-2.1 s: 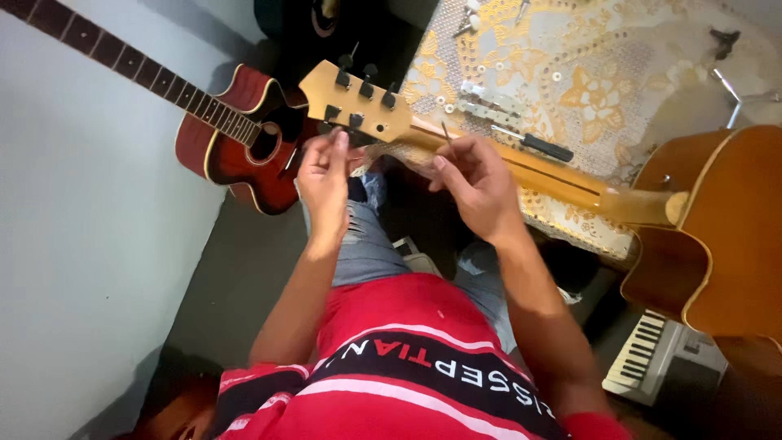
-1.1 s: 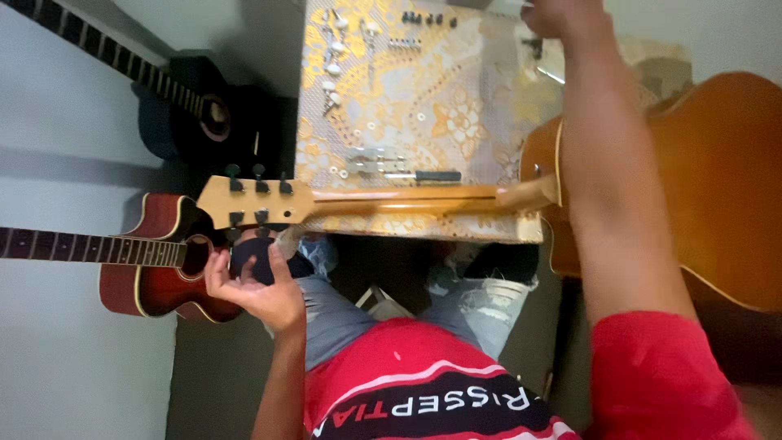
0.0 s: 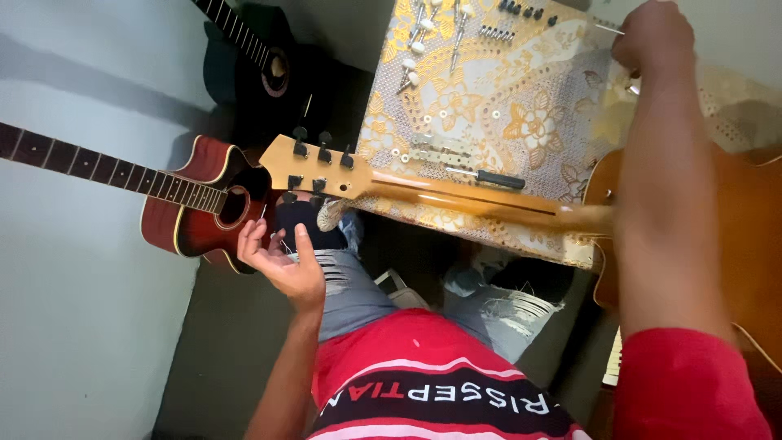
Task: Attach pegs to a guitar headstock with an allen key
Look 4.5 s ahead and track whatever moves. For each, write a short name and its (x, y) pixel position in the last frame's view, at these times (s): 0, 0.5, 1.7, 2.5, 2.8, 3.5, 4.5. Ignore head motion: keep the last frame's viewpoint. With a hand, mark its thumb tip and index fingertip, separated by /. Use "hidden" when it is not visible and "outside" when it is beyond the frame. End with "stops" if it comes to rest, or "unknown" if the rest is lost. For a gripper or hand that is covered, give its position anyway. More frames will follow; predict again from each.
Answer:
thin metal allen key: (608, 29) (604, 32) (595, 47) (477, 170) (473, 185) (432, 221) (430, 219)
left hand: (296, 230)/(266, 229) (299, 234)/(269, 233) (301, 232)/(273, 228) (447, 212)/(448, 196) (436, 218)/(439, 208) (397, 202)/(405, 199) (389, 217)/(397, 212)
right hand: (630, 47)/(626, 49) (623, 52)/(620, 52) (591, 84)/(611, 77) (450, 202)/(467, 188) (437, 215)/(453, 199) (447, 238)/(435, 227) (461, 227)/(468, 212)

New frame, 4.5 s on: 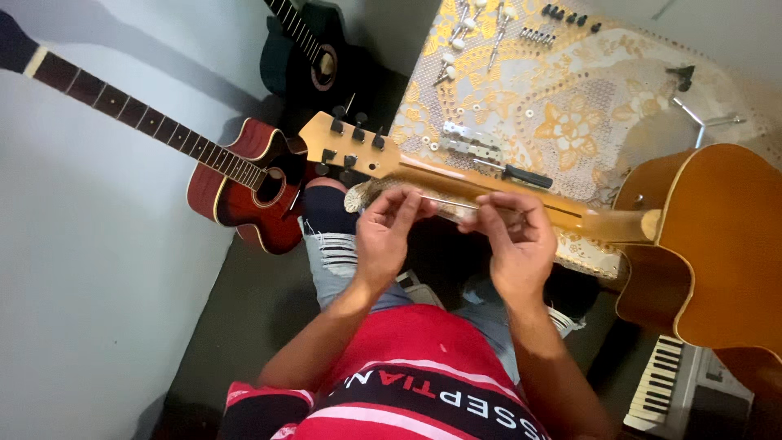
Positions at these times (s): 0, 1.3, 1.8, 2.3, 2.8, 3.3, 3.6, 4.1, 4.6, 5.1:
thin metal allen key: (451, 203) (423, 188) (405, 183) (384, 159) (371, 156) (352, 152) hidden hidden hidden hidden
left hand: (412, 196)/(420, 194) (352, 164)/(342, 152) (348, 163)/(346, 152) (351, 165)/(346, 154) (351, 165)/(346, 157) (350, 165)/(346, 157) (351, 168)/(346, 157) (351, 172)/(341, 154) stops
right hand: (480, 213)/(488, 199) (461, 183)/(460, 184) (440, 177)/(437, 180) (411, 155)/(414, 157) (392, 148)/(396, 151) (361, 147)/(368, 147) (345, 144)/(363, 142) (353, 136)/(359, 137) (353, 141)/(351, 136) (363, 144)/(340, 129)

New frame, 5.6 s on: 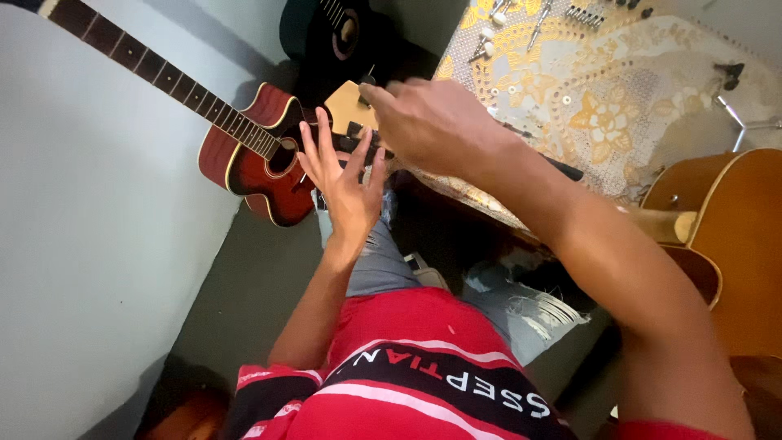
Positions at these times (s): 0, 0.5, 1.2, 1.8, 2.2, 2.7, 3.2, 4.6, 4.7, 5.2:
left hand: (380, 150)/(377, 131) (379, 152)/(375, 130) (382, 151)/(361, 126) (376, 135)/(369, 121) stops
right hand: (394, 122)/(368, 89) (398, 136)/(367, 100) (394, 133)/(376, 109) (400, 120)/(402, 115) (401, 123)/(401, 118) (405, 119)/(406, 114) (398, 120)/(399, 112) (410, 123)/(404, 121) (399, 124)/(409, 124) (413, 119)/(413, 130)

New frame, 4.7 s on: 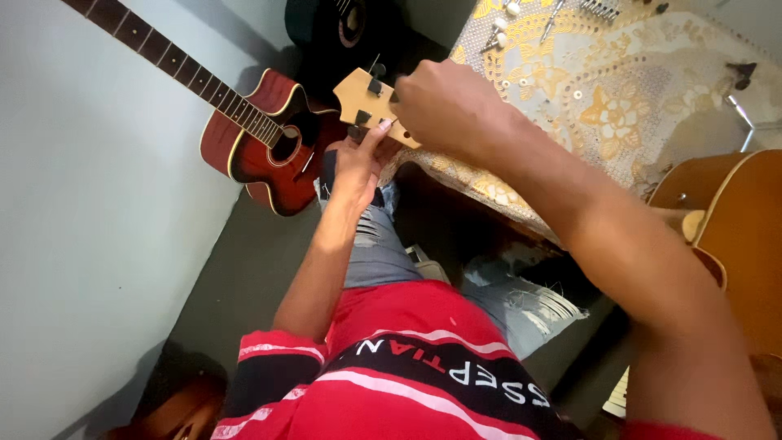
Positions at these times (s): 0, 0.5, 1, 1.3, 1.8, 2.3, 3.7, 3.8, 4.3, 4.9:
thin metal allen key: hidden hidden hidden (440, 173) (478, 249) (500, 268) (509, 255) (507, 259) hidden hidden
black tuning peg: (742, 75) (742, 75) (742, 75) (742, 75) (742, 75) (742, 75) (747, 65) (708, 88) (437, 188) (418, 195)
left hand: (386, 124)/(381, 108) (385, 125)/(381, 110) (373, 126)/(363, 110) (393, 141)/(342, 101) (392, 140)/(365, 106) (516, 140)/(527, 114) (740, 79)/(763, 67) (702, 98)/(737, 67) (454, 182)/(459, 164) (432, 193)/(428, 179)
right hand: (409, 114)/(419, 114) (424, 110)/(423, 121) (404, 107)/(437, 119) (466, 196)/(464, 193) (491, 265)/(491, 258) (509, 273)/(514, 267) (516, 264)/(517, 258) (515, 266)/(517, 256) (492, 270)/(494, 275) (457, 209)/(455, 200)

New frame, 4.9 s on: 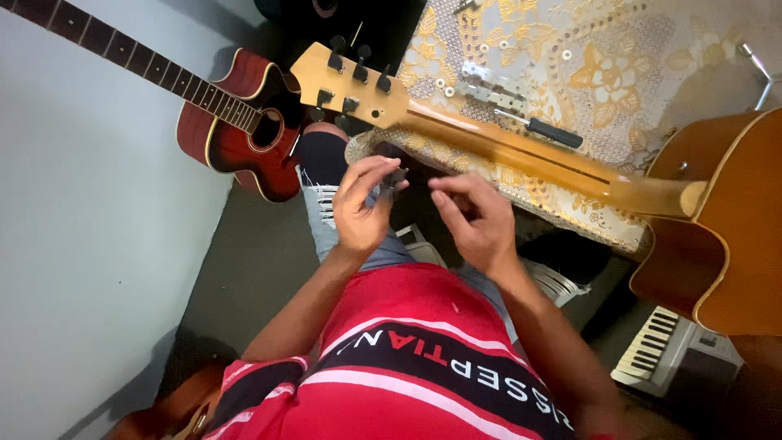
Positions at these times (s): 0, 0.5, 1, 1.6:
thin metal allen key: hidden (436, 139) (443, 134) (468, 170)
black tuning peg: (390, 182) (382, 173) (365, 122) (370, 119)
left hand: (405, 178)/(398, 164) (396, 181)/(379, 158) (376, 136)/(359, 117) (379, 131)/(364, 113)
right hand: (433, 195)/(429, 186) (397, 166)/(399, 149) (411, 159)/(412, 139) (437, 186)/(433, 170)

